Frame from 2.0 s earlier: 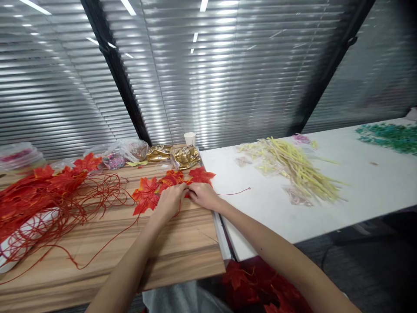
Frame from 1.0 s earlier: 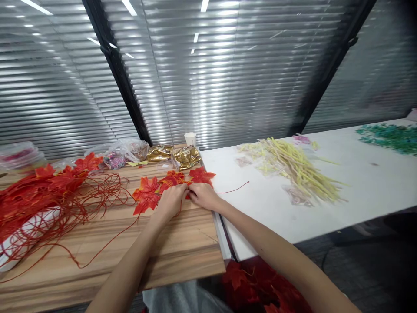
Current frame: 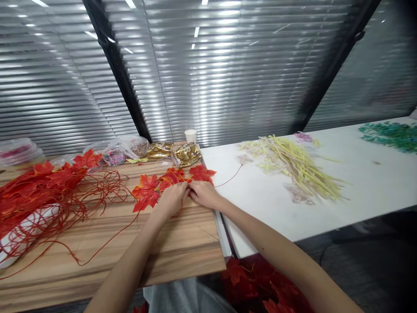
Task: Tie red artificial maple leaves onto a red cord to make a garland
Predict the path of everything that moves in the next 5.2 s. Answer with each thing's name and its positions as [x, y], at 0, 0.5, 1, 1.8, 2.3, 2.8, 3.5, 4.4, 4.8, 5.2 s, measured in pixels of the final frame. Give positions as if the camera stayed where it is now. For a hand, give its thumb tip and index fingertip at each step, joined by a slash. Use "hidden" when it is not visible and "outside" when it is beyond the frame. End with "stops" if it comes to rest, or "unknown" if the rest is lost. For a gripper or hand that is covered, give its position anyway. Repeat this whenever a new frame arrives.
left hand: [188, 189]/[187, 192] [189, 190]/[188, 192] [186, 187]/[185, 190] [180, 190]/[187, 185] [179, 192]/[188, 182] [179, 193]/[188, 182] [181, 193]/[187, 188] [182, 191]/[188, 188] stops

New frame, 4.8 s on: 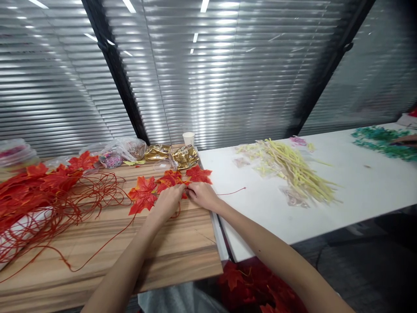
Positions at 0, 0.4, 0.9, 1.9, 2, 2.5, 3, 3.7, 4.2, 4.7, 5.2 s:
right hand: [189, 190]/[188, 192] [188, 191]/[188, 192] [189, 192]/[188, 193] [190, 192]/[189, 193] [190, 193]/[189, 193] [191, 193]/[189, 194] [191, 193]/[189, 194] [189, 192]/[189, 194] [188, 191]/[189, 193] [189, 184]/[185, 183] [187, 183]/[185, 186]

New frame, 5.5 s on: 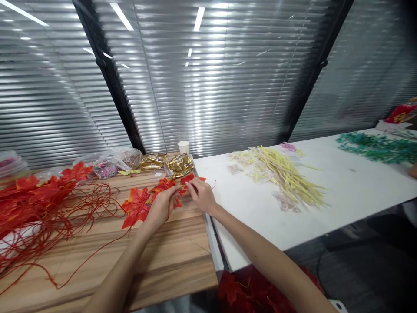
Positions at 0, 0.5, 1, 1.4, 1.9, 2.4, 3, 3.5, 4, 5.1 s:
left hand: [179, 195]/[184, 193] [178, 185]/[182, 193] [180, 188]/[181, 195] [186, 193]/[188, 195] [184, 190]/[190, 194] [185, 190]/[193, 201] [191, 197]/[191, 207] [185, 193]/[183, 202] [194, 204]/[192, 212] [187, 200]/[185, 203]
right hand: [188, 185]/[188, 191] [185, 190]/[183, 194] [184, 189]/[181, 194] [186, 185]/[186, 193] [188, 183]/[185, 188] [189, 180]/[188, 187] [194, 177]/[195, 184] [194, 175]/[195, 184] [184, 185]/[186, 190] [184, 188]/[180, 190]

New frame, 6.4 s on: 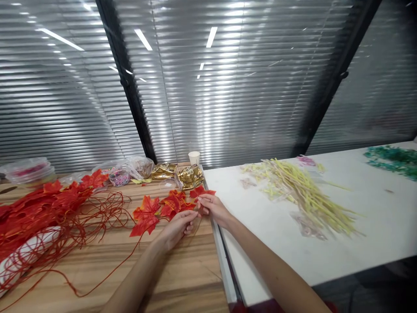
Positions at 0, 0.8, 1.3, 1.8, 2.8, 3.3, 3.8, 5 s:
long red cord: [138, 243] [140, 243] [142, 247] [129, 239] [129, 238] [124, 237] [121, 239] [119, 233]
left hand: [199, 214]/[200, 218] [198, 207]/[202, 213] [204, 218]/[202, 224] [204, 216]/[203, 226] [202, 219]/[202, 215] [196, 209]/[195, 214] [198, 208]/[198, 213] [149, 203]/[144, 191]
right hand: [199, 199]/[198, 200] [200, 197]/[200, 199] [202, 195]/[202, 196] [221, 183]/[222, 184] [202, 196]/[199, 192] [197, 208]/[194, 203] [198, 207]/[194, 205] [197, 208]/[195, 211]

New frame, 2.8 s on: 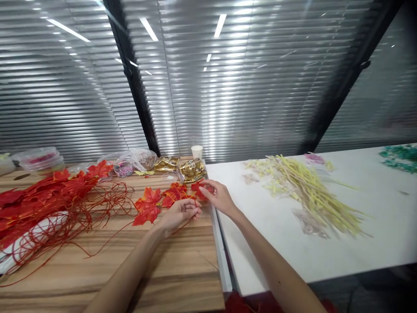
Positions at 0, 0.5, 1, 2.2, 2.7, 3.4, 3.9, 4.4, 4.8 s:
red artificial maple leaf sprig: [175, 194] [172, 195] [171, 196] [171, 201] [149, 203] [159, 209] [163, 203] [137, 183] [170, 191]
long red cord: [129, 224] [125, 224] [122, 225] [120, 220] [104, 226] [100, 229] [144, 247] [151, 210] [162, 225]
left hand: [201, 211]/[201, 207] [195, 201]/[194, 206] [197, 201]/[198, 205] [150, 194]/[145, 182] [102, 190]/[110, 178] [145, 183]/[128, 174] [150, 184]/[150, 175] [112, 180]/[99, 170] [155, 179]/[143, 172]
right hand: [202, 189]/[199, 185] [196, 200]/[194, 195] [197, 199]/[194, 198] [196, 200]/[195, 203] [187, 207]/[188, 211] [180, 220]/[182, 224] [180, 243]/[180, 244] [178, 221]/[177, 225] [177, 223]/[179, 227]

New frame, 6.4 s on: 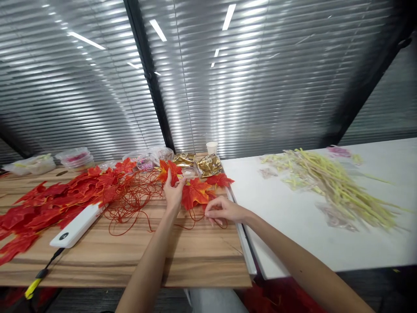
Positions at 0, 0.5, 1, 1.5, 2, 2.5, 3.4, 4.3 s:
red artificial maple leaf sprig: [194, 190] [203, 193] [203, 193] [202, 193] [202, 195] [202, 195] [204, 190] [205, 190]
left hand: [187, 178]/[170, 168] [205, 186]/[192, 170] [202, 183]/[190, 169] [201, 183]/[190, 170] [200, 184]/[192, 171] [203, 187]/[194, 173] [207, 189]/[202, 177] [210, 191]/[206, 181]
right hand: [206, 215]/[207, 220] [209, 197]/[211, 204] [209, 195]/[212, 205] [208, 197]/[212, 206] [207, 199]/[212, 207] [207, 200]/[211, 208] stops

